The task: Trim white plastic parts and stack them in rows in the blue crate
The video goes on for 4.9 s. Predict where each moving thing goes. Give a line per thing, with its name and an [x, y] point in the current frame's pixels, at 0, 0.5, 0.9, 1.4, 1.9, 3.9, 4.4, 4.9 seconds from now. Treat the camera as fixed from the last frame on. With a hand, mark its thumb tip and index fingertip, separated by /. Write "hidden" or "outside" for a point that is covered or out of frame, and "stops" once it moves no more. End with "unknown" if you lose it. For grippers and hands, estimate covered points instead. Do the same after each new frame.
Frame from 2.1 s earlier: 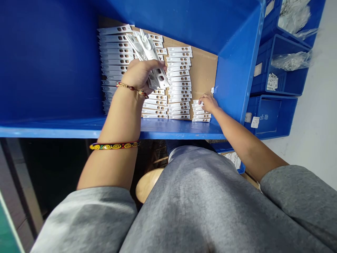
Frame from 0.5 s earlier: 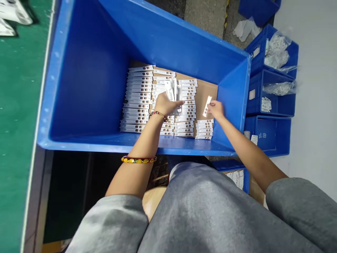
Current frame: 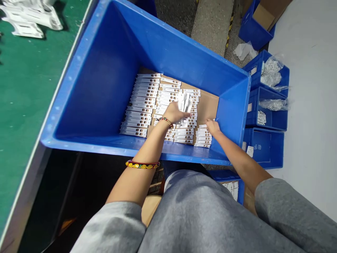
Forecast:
bunch of white plastic strips: [184, 103] [190, 107] [184, 103] [184, 103] [183, 101] [147, 92] [174, 97] [182, 103]
white slotted plastic strip: [210, 122] [207, 124] [204, 127] hidden hidden hidden hidden hidden
white slotted plastic strip: hidden [196, 110] [203, 122] [205, 125] [205, 123] hidden hidden hidden
white slotted plastic strip: hidden hidden hidden [189, 107] [199, 107] [206, 122] hidden hidden
white slotted plastic strip: hidden hidden hidden hidden hidden [214, 109] [207, 117] [206, 118]
left hand: [191, 117]/[184, 113] [193, 120]/[191, 115] [190, 112]/[187, 111] [190, 113]/[188, 111] [189, 108]/[187, 107] [160, 85]/[166, 94] [179, 100]/[180, 101] [188, 105]/[185, 109]
right hand: [207, 125]/[204, 123] [195, 113]/[196, 113] [206, 121]/[203, 121] [208, 124]/[205, 123] [203, 101]/[199, 102] [217, 104]/[213, 99] [205, 119]/[201, 113] [208, 118]/[206, 117]

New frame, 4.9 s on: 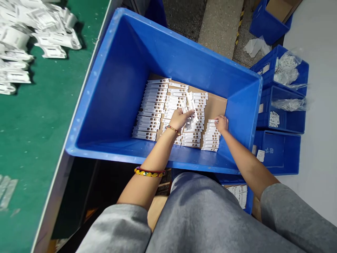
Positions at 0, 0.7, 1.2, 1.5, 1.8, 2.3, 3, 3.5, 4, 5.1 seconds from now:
bunch of white plastic strips: [189, 109] [186, 105] [186, 105] [191, 109] [190, 109] [191, 109] [192, 111] [194, 113] [196, 112] hidden
left hand: [196, 111]/[193, 115] [193, 107]/[192, 113] [188, 112]/[187, 113] [190, 115]/[191, 116] [191, 115]/[191, 116] [193, 116]/[191, 117] [193, 116]/[192, 116] [192, 119]/[191, 116] [194, 118]/[195, 117] outside
right hand: [216, 121]/[214, 120] [216, 114]/[213, 113] [218, 119]/[215, 116] [218, 120]/[215, 118] [217, 121]/[215, 119] [209, 111]/[206, 112] [217, 115]/[215, 111] [216, 121]/[215, 113] [200, 115]/[197, 114] [181, 135]/[183, 128]

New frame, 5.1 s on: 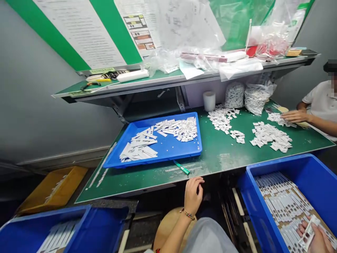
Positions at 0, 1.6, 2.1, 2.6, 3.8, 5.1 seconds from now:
stack of white slotted plastic strips: [308, 234] [214, 138] [178, 124] [175, 123] [167, 126] [174, 121]
left hand: [199, 185]/[206, 184] [170, 146]/[173, 146] [162, 129]/[163, 125] [161, 130]/[161, 131] [161, 124]/[163, 123] [168, 128]/[168, 129]
right hand: [307, 224]/[308, 223] [211, 134]/[213, 135] [177, 125]/[177, 124] [170, 125]/[172, 126] [164, 128]/[166, 130] [171, 122]/[172, 121]

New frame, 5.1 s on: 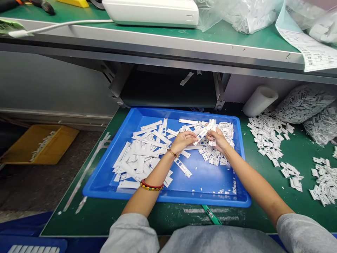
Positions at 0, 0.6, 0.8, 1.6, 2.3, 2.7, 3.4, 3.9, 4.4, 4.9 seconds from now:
stack of white slotted plastic strips: [212, 129] [214, 131] [216, 131] [205, 131] [209, 131] [222, 128] [203, 136] [199, 145] [214, 131] [210, 131]
white slotted plastic strip: [203, 134] [210, 134] hidden hidden hidden hidden hidden hidden hidden hidden
white slotted plastic strip: hidden hidden [184, 132] [190, 132] [201, 137] [218, 134] hidden hidden hidden hidden
white plastic strip: hidden hidden hidden hidden hidden [193, 140] [200, 141] [195, 152] [208, 163] [208, 163]
white slotted plastic strip: hidden hidden hidden hidden hidden hidden hidden hidden [188, 138] [196, 135]
left hand: [201, 140]/[197, 137] [198, 135]/[197, 134] [188, 135]/[186, 131] [194, 133]/[189, 132] [206, 146]/[202, 147] [194, 143]/[187, 140] [194, 132]/[194, 132] [188, 142]/[189, 141] [190, 138]/[190, 140] [195, 138]/[192, 139]
right hand: [208, 132]/[206, 127] [213, 129]/[212, 127] [216, 128]/[216, 126] [198, 137]/[200, 134] [201, 136]/[205, 135] [219, 122]/[222, 124] [196, 142]/[196, 139] [196, 153]/[198, 151] [207, 129]/[209, 131] [203, 136]/[203, 131]

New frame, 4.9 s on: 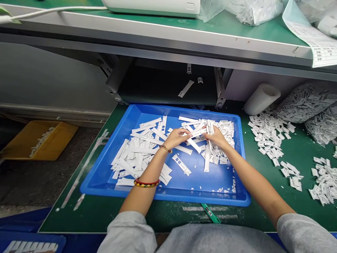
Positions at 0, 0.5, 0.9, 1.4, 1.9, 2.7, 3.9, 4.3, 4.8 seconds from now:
stack of white slotted plastic strips: [210, 129] [211, 128] [209, 130] [215, 128] [217, 125] [207, 128] [218, 125] [227, 121] [227, 121]
white slotted plastic strip: [196, 134] [201, 135] [200, 132] [212, 130] hidden hidden hidden hidden hidden
white plastic strip: hidden hidden hidden [190, 130] [194, 137] hidden hidden hidden hidden
left hand: [195, 136]/[192, 137] [200, 143]/[198, 140] [205, 142]/[202, 143] [186, 131]/[189, 127] [187, 126]/[188, 131] [183, 133]/[183, 133] [183, 126]/[187, 118] [182, 130]/[184, 128] [179, 129]/[183, 122]
right hand: [203, 134]/[204, 130] [206, 133]/[205, 129] [201, 134]/[204, 134] [214, 125]/[213, 126] [212, 121]/[213, 124] [201, 131]/[204, 128] [214, 124]/[214, 123] [222, 120]/[224, 122] [221, 119]/[223, 122]

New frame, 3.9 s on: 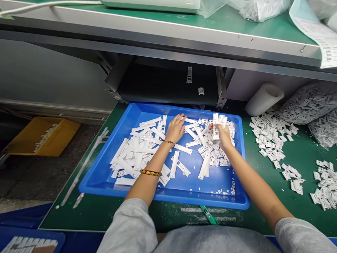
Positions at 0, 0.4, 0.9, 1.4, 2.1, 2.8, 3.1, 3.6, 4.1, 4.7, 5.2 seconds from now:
stack of white slotted plastic strips: [218, 125] [227, 122] [227, 122] [225, 123] [224, 122] [213, 126] [211, 127] [211, 126] [199, 137] [198, 135] [207, 129]
white plastic strip: [189, 120] [189, 120] [187, 119] [183, 123] [159, 133] [173, 134] [172, 133] [180, 132] [188, 138] hidden hidden
left hand: [183, 126]/[187, 118] [182, 130]/[184, 127] [179, 128]/[183, 122] [178, 125]/[178, 123] [165, 118]/[169, 122] [181, 128]/[181, 127] [178, 129]/[176, 127] [183, 134]/[182, 133] [192, 138]/[193, 134] [191, 138]/[193, 135] [185, 163]/[187, 159]
right hand: [215, 124]/[214, 124] [222, 120]/[224, 123] [221, 120]/[224, 123] [219, 120]/[221, 122] [218, 121]/[221, 123] [208, 129]/[210, 128] [206, 130]/[208, 130] [204, 130]/[207, 126] [193, 145]/[193, 139] [193, 143]/[195, 133] [200, 134]/[202, 129]

